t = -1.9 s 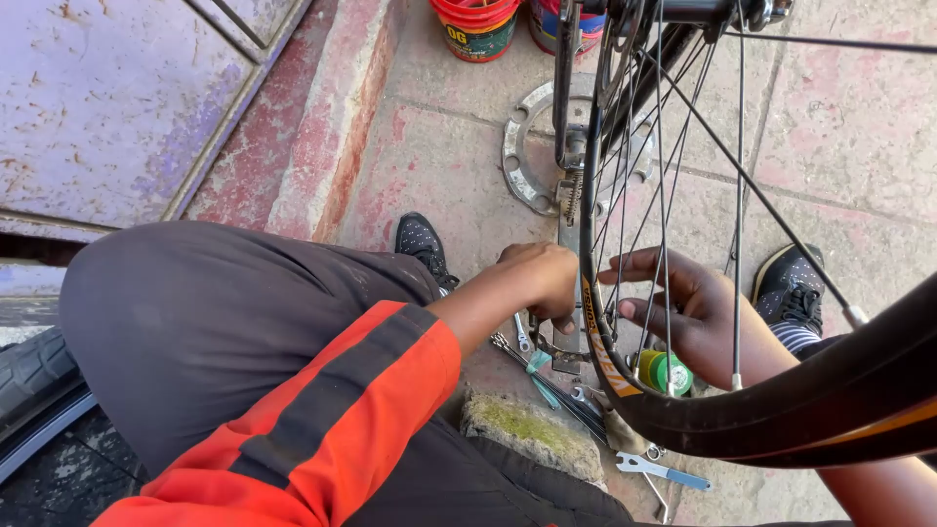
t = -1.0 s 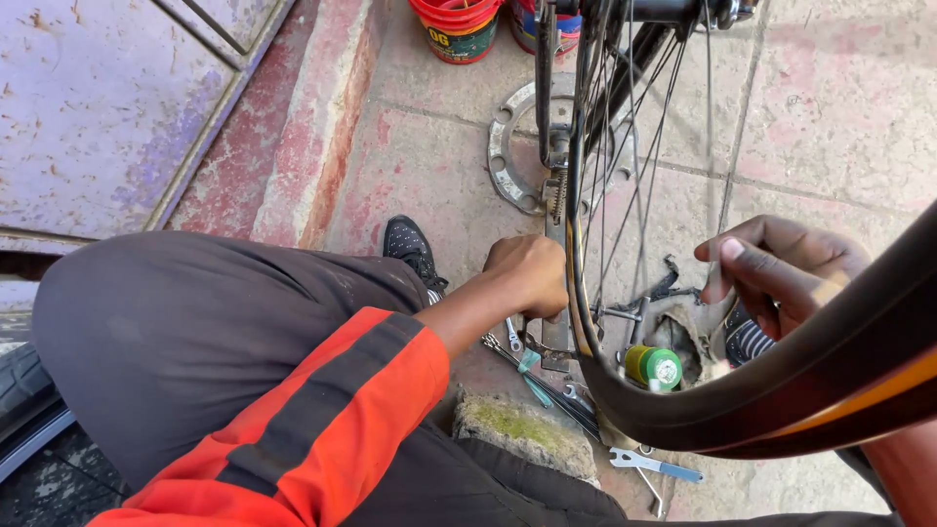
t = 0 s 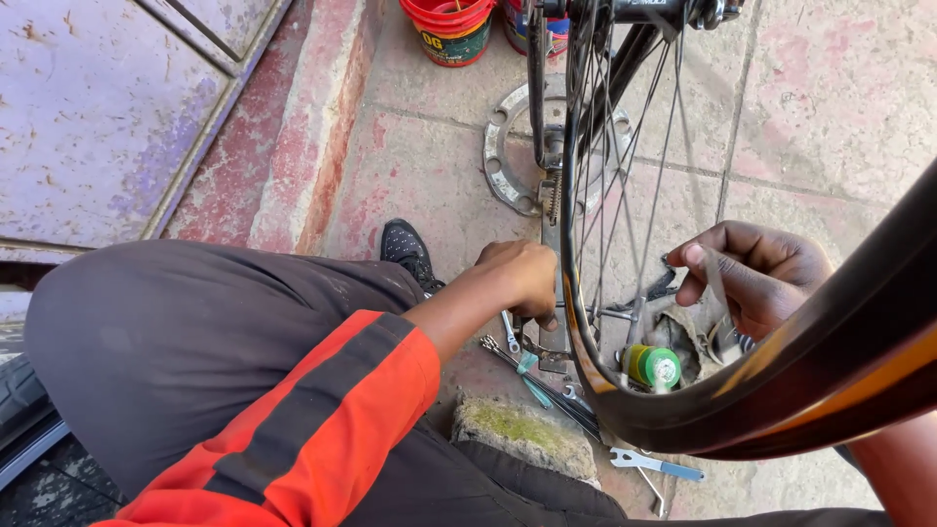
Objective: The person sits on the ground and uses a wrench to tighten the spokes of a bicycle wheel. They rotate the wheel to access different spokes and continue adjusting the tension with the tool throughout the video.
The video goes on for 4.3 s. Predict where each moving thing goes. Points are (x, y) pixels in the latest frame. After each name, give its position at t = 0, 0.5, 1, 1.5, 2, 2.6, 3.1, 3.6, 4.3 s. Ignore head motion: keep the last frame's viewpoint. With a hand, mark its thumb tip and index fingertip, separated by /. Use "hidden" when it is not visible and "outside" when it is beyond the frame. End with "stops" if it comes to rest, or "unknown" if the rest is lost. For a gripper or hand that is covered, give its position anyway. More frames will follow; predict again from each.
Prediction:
left hand: (547, 328)/(527, 308) (547, 335)/(520, 315) (547, 336)/(518, 316) (543, 341)/(516, 316) (525, 332)/(506, 296) (522, 258)/(492, 226) (591, 167)/(572, 190) (619, 163)/(564, 213) (620, 167)/(618, 230)
right hand: (693, 251)/(685, 259) (684, 251)/(674, 270) (675, 256)/(671, 281) (655, 312)/(674, 288) (653, 353)/(655, 310) (641, 354)/(645, 300) (655, 333)/(663, 305) (632, 339)/(639, 296) (622, 330)/(643, 351)

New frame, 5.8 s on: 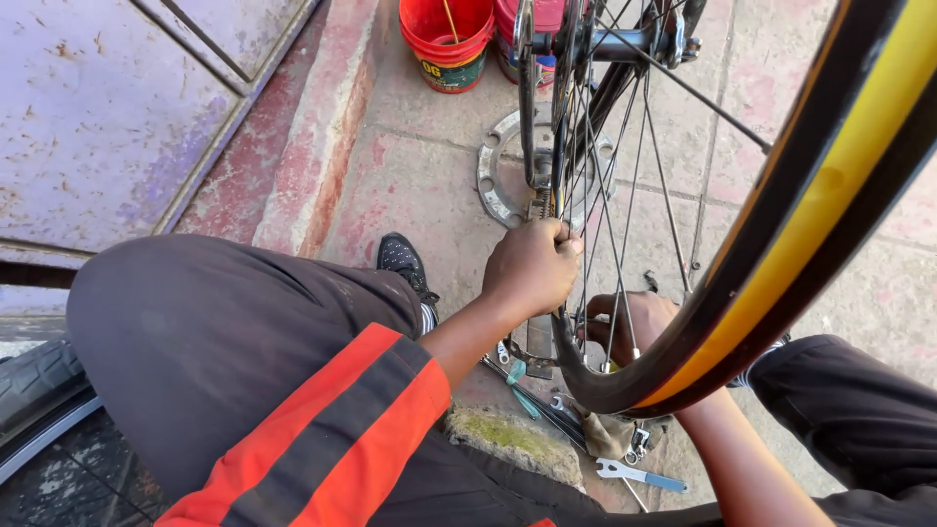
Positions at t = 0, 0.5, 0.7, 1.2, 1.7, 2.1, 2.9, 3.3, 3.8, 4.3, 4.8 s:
left hand: (574, 247)/(571, 250) (578, 245)/(576, 252) (576, 250)/(575, 255) (596, 229)/(596, 280) (517, 276)/(515, 286) (513, 311)/(509, 309) (505, 308)/(506, 312) (496, 323)/(499, 324) (498, 284)/(497, 288) (590, 200)/(579, 218) (602, 230)/(601, 248)
right hand: (595, 328)/(593, 328) (594, 333)/(598, 325) (594, 317)/(600, 299) (609, 304)/(616, 296) (606, 304)/(611, 295) (602, 305)/(605, 295) (604, 307)/(605, 299) (597, 310)/(602, 304) (599, 312)/(602, 300) (603, 303)/(603, 299) (606, 304)/(607, 300)

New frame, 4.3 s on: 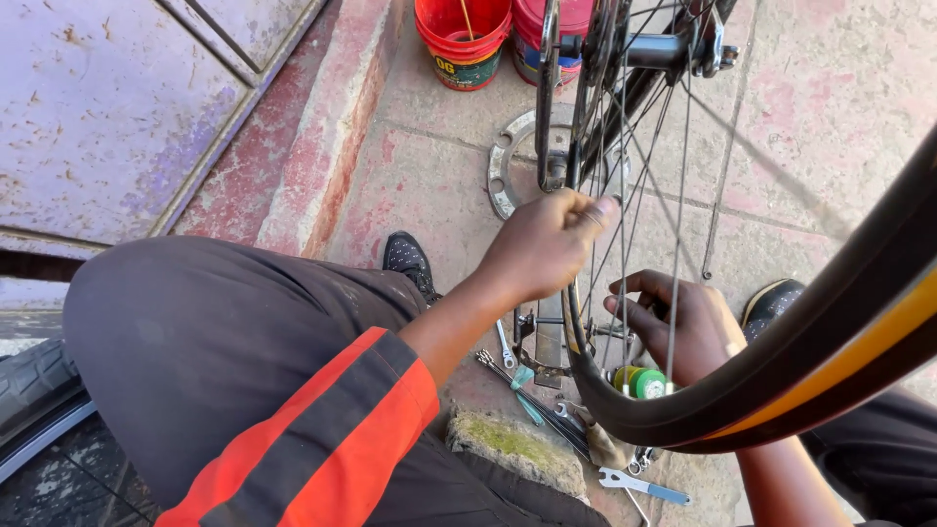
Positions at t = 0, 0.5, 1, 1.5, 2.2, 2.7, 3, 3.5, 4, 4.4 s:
left hand: (608, 204)/(594, 221) (621, 236)/(618, 255) (624, 231)/(620, 254) (608, 253)/(607, 257) (604, 161)/(592, 190) (613, 236)/(596, 250) (581, 240)/(575, 227) (581, 246)/(595, 247) (572, 243)/(595, 233) (584, 253)/(571, 230)
right hand: (615, 310)/(615, 305) (618, 311)/(619, 306) (618, 313)/(618, 306) (628, 317)/(627, 294) (632, 321)/(625, 287) (635, 324)/(627, 294) (638, 324)/(628, 296) (633, 321)/(623, 293) (631, 323)/(621, 298) (627, 317)/(619, 291)

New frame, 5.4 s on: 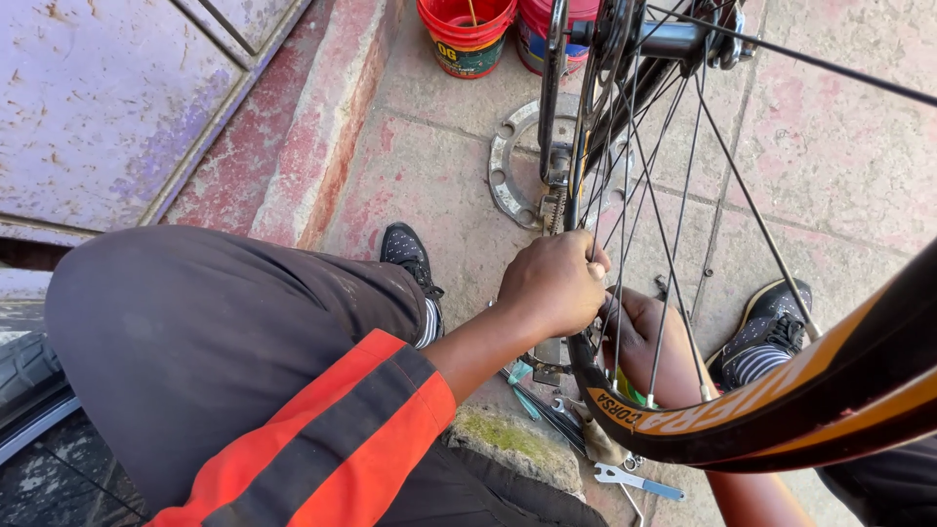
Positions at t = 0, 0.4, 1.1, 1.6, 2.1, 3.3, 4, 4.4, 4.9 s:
round silver spoke wrench: (605, 310) (622, 299) (631, 295) (611, 313) (610, 304) hidden hidden (604, 318) (624, 309)
right hand: (601, 296)/(600, 342) (620, 329)/(611, 280) (621, 319)/(622, 271) (606, 295)/(603, 305) (611, 289)/(613, 318) (586, 321)/(591, 329) (576, 320)/(597, 329) (589, 340)/(600, 331) (628, 302)/(645, 285)

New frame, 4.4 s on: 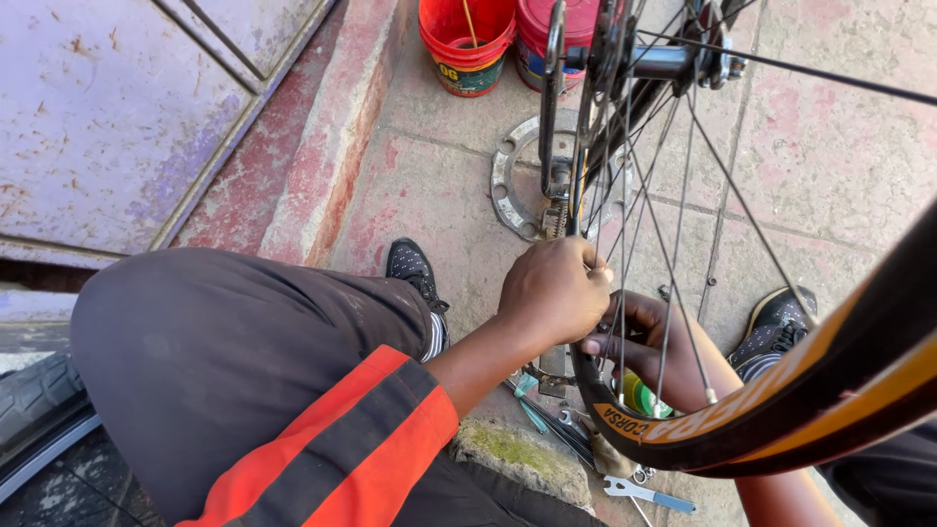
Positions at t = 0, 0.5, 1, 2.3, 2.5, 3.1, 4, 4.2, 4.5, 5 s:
round silver spoke wrench: (602, 325) (623, 315) (591, 319) hidden hidden (598, 324) (600, 313) (601, 310) (638, 295) (658, 291)
left hand: (599, 276)/(596, 280) (596, 287)/(599, 278) (604, 292)/(609, 280) (600, 288)/(611, 278) (602, 287)/(610, 277) (605, 285)/(612, 276) (623, 275)/(618, 275) (587, 221)/(582, 228) (581, 233)/(578, 227) (611, 241)/(622, 268)
right hand: (588, 347)/(599, 338) (626, 309)/(642, 291) (613, 316)/(619, 304) (584, 321)/(597, 323) (587, 320)/(595, 321) (584, 342)/(594, 335) (591, 333)/(604, 308) (601, 313)/(606, 290) (636, 296)/(647, 277) (655, 289)/(666, 271)

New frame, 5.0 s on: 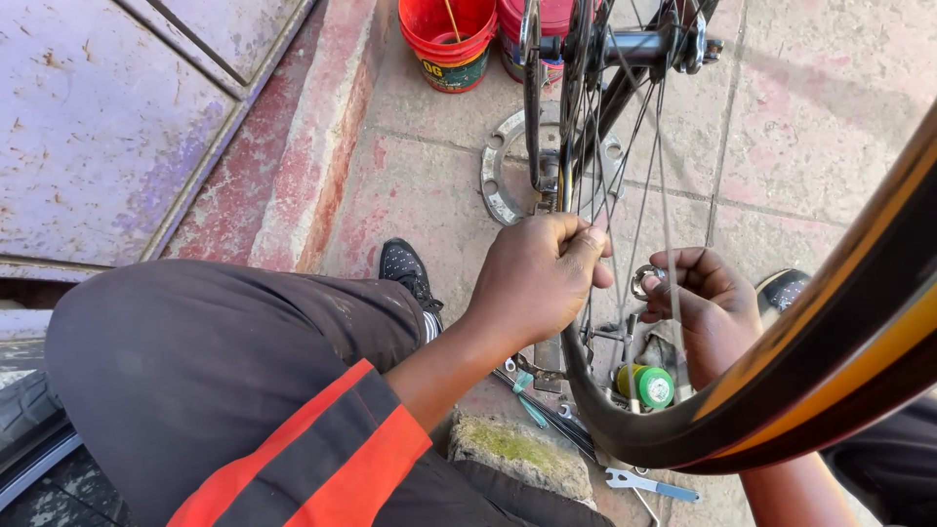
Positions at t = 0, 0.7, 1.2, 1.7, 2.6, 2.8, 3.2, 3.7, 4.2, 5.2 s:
black and orange bicycle wheel: (697, 227) (688, 224) (673, 228) (675, 229) (693, 222) stops
round silver spoke wrench: (649, 283) (641, 285) (634, 288) (632, 290) (598, 299) (588, 303) (583, 305) (585, 313) (584, 314) (601, 304)
left hand: (594, 236)/(608, 262) (623, 184)/(653, 194) (616, 197)/(634, 226) (611, 218)/(612, 252) (567, 254)/(569, 239) (571, 257)/(585, 263) (576, 256)/(587, 261) (582, 260)/(589, 267) stops
right hand: (645, 280)/(656, 262) (644, 287)/(646, 266) (642, 287)/(642, 269) (642, 288)/(641, 273) (598, 306)/(601, 286) (582, 313)/(587, 296) (573, 318)/(577, 301) (585, 337)/(580, 317) (564, 333)/(583, 325) (601, 316)/(604, 308)

